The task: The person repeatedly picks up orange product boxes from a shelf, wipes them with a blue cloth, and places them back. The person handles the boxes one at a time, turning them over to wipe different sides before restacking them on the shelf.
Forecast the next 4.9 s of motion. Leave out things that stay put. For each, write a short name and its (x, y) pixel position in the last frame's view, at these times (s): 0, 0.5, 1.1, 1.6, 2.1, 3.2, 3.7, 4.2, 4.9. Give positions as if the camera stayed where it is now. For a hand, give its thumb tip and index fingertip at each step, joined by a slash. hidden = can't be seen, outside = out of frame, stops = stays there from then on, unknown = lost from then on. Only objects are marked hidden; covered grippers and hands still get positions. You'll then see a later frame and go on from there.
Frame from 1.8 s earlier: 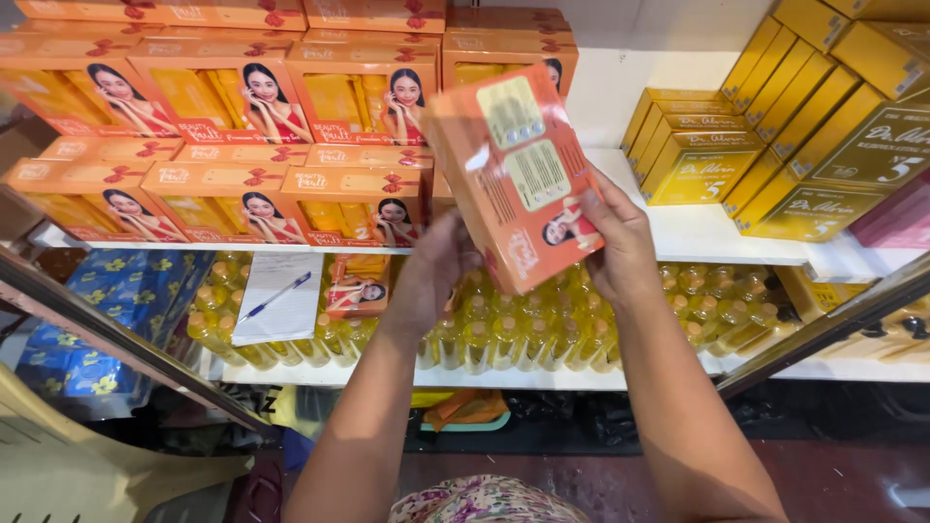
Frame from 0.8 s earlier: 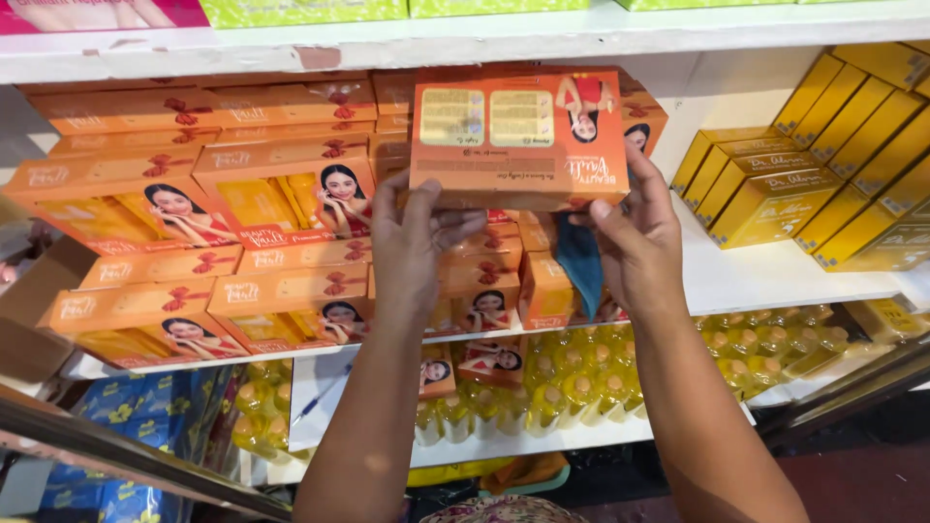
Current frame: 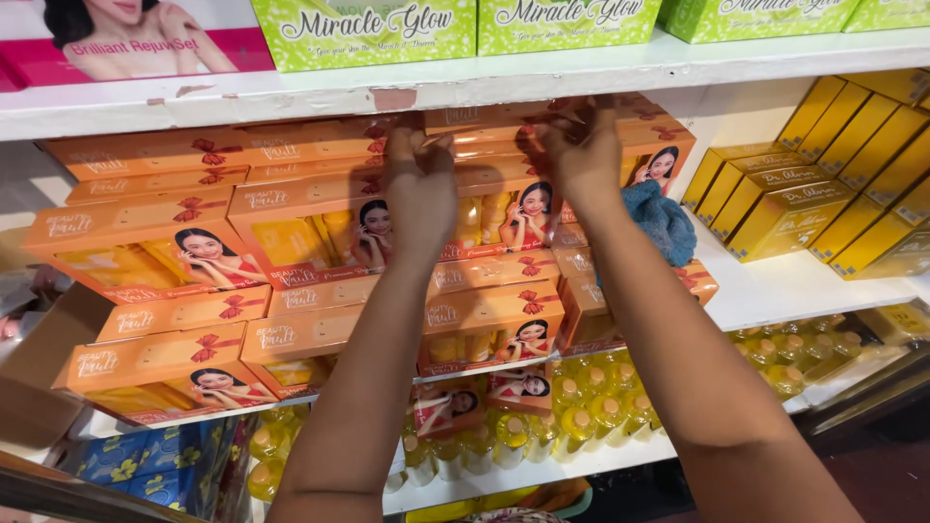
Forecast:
orange Beauty Vault box: (501, 116) (497, 109) (495, 131) (490, 152) (434, 161) stops
orange Beauty Vault box: (520, 386) (520, 386) (520, 386) (520, 386) (520, 386) (520, 386) (520, 386) (520, 386) (531, 409)
left hand: (444, 148)/(432, 142) (499, 185)/(469, 141) (510, 176)/(479, 132) (500, 183)/(465, 153) (605, 256)/(584, 211) (638, 421)/(629, 372) (584, 476)/(560, 418) (556, 463)/(528, 404) (536, 437)/(503, 409)
right hand: (545, 124)/(577, 90) (512, 160)/(550, 106) (512, 166)/(541, 123) (512, 172)/(543, 127) (623, 258)/(647, 204) (708, 406)/(719, 344) (619, 471)/(614, 420) (584, 461)/(578, 415) (553, 433)/(561, 405)

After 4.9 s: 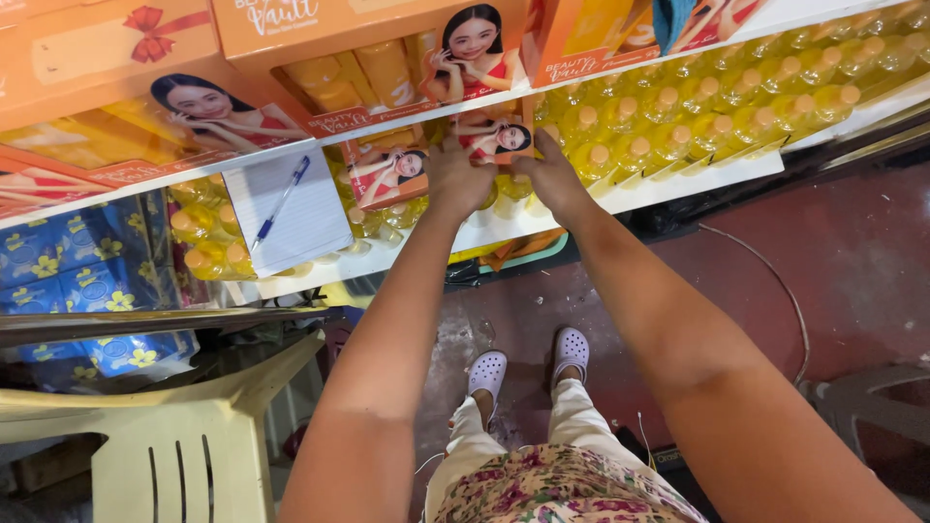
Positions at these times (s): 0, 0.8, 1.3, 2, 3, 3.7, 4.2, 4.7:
orange Beauty Vault box: (491, 134) (580, 188) (693, 157) (735, 26) outside outside outside outside
blue cloth: (673, 20) (673, 20) (673, 20) (673, 20) hidden hidden outside outside
left hand: (494, 168)/(456, 135) (517, 165)/(479, 151) (592, 114)/(601, 116) (574, 32)/outside outside outside outside outside
right hand: (516, 163)/(529, 129) (645, 149)/(635, 141) (862, 57)/(849, 24) outside unknown

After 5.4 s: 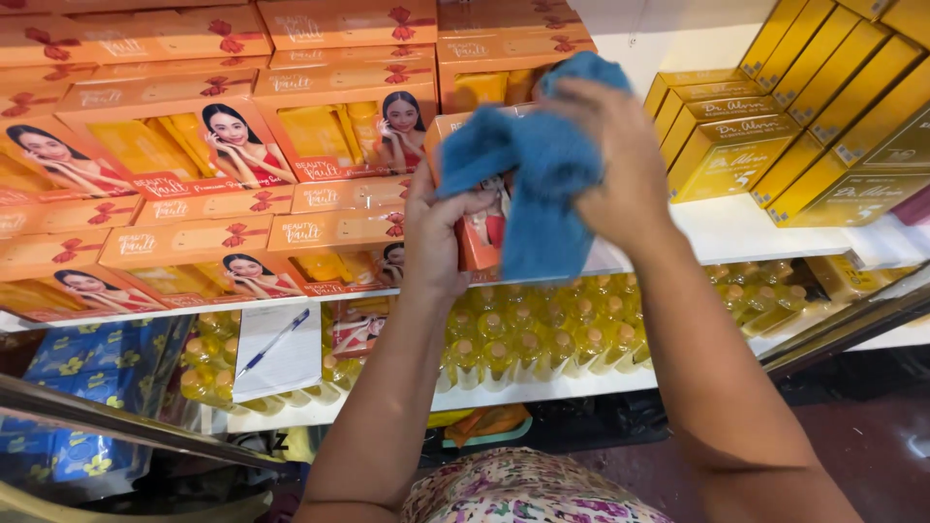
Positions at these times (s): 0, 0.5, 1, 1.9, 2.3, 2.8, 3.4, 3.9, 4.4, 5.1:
orange Beauty Vault box: (509, 189) (525, 184) (516, 134) (590, 144) (609, 119) (591, 97) (565, 39) (557, 17) outside outside
blue cloth: (535, 167) (552, 125) (631, 147) (640, 194) stops
left hand: (481, 196)/(462, 141) (478, 205)/(465, 148) (470, 201)/(430, 134) (581, 269)/(588, 200) (584, 269)/(544, 162) (550, 161)/(482, 93) (510, 57)/(457, 38) (495, 52)/(459, 18) (505, 69)/(477, 10) (534, 82)/(494, 14)
right hand: (543, 169)/(548, 106) (538, 123)/(554, 76) (639, 122)/(668, 111) (587, 179)/(588, 134) (590, 207)/(627, 100) (583, 183)/(552, 111) (593, 112)/(661, 22) (602, 69)/(643, 5) (593, 57)/outside (552, 78)/(587, 4)

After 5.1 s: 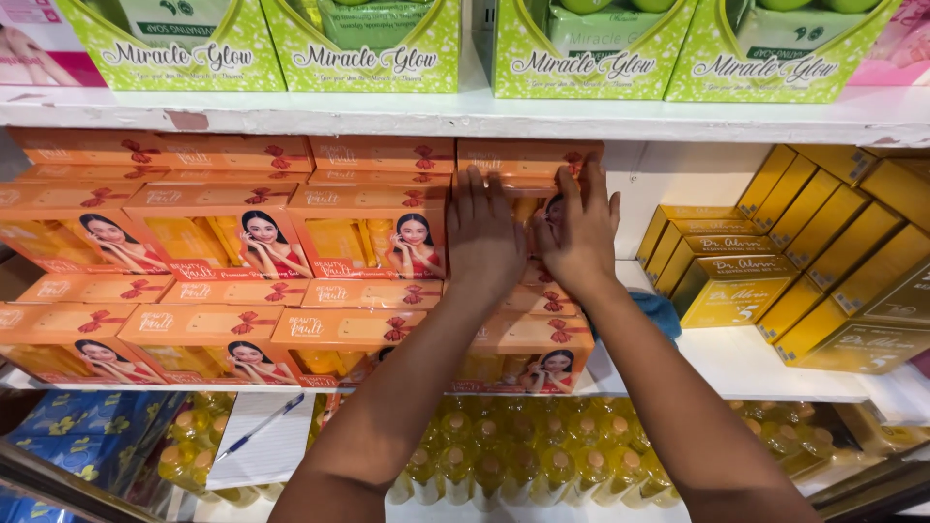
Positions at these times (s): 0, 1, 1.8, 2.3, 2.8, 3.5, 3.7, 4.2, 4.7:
orange Beauty Vault box: (529, 158) (509, 160) stops
orange Beauty Vault box: (334, 414) (334, 414) (334, 414) (334, 414) (334, 414) (334, 414) (331, 425) (343, 435) (354, 420)
left hand: (521, 225)/(487, 173) (503, 329)/(490, 283) (396, 426)/(386, 389) (279, 461)/(273, 429) (312, 447)/(312, 422) (326, 444)/(322, 414) (325, 449)/(307, 411) (329, 455)/(319, 424) (340, 438)/(327, 410)
right hand: (537, 223)/(565, 170) (524, 344)/(538, 283) (430, 428)/(440, 365) (314, 464)/(322, 406) (338, 463)/(342, 403) (339, 495)/(335, 444) (329, 486)/(339, 435) (352, 458)/(385, 428) (373, 429)/(387, 416)

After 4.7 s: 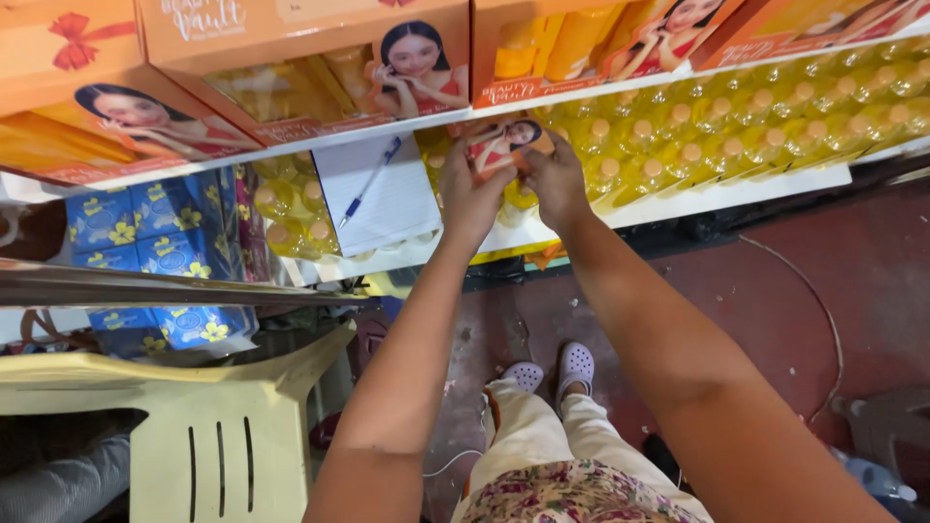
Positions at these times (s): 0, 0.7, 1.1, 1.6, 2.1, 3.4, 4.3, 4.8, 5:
orange Beauty Vault box: (503, 142) (550, 147) (658, 185) (855, 72) outside outside outside outside outside
left hand: (511, 170)/(472, 136) (519, 153)/(463, 131) (586, 155)/(595, 160) (770, 51)/(775, 27) outside outside outside outside outside
right hand: (529, 149)/(533, 129) (623, 141)/(612, 117) (769, 140)/(751, 103) outside outside outside outside unknown

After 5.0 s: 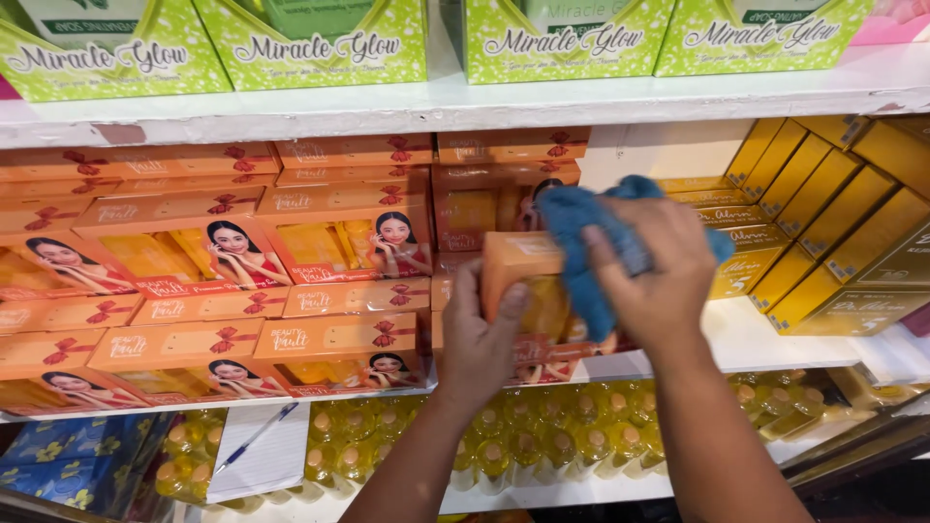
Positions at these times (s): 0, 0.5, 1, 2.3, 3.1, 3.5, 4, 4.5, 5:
orange Beauty Vault box: (581, 291) (504, 240) (582, 224) (513, 287) (527, 256) (521, 254) (529, 289) (476, 228) (542, 167)
blue cloth: (618, 247) (603, 278) (622, 289) (570, 227) (605, 316) stops
left hand: (521, 287)/(507, 265) (410, 281)/(417, 256) (471, 276)/(473, 254) (457, 300)/(463, 263) (488, 348)/(464, 265) (513, 363)/(454, 283) (443, 292)/(441, 242) (376, 238)/(396, 240) (480, 189)/(450, 156)
right hand: (583, 241)/(595, 211) (600, 270)/(606, 253) (615, 257)/(625, 241) (601, 235)/(612, 196) (603, 229)/(563, 232) (554, 258)/(540, 230) (565, 251)/(560, 202) (616, 273)/(547, 256) (625, 167)/(602, 175)

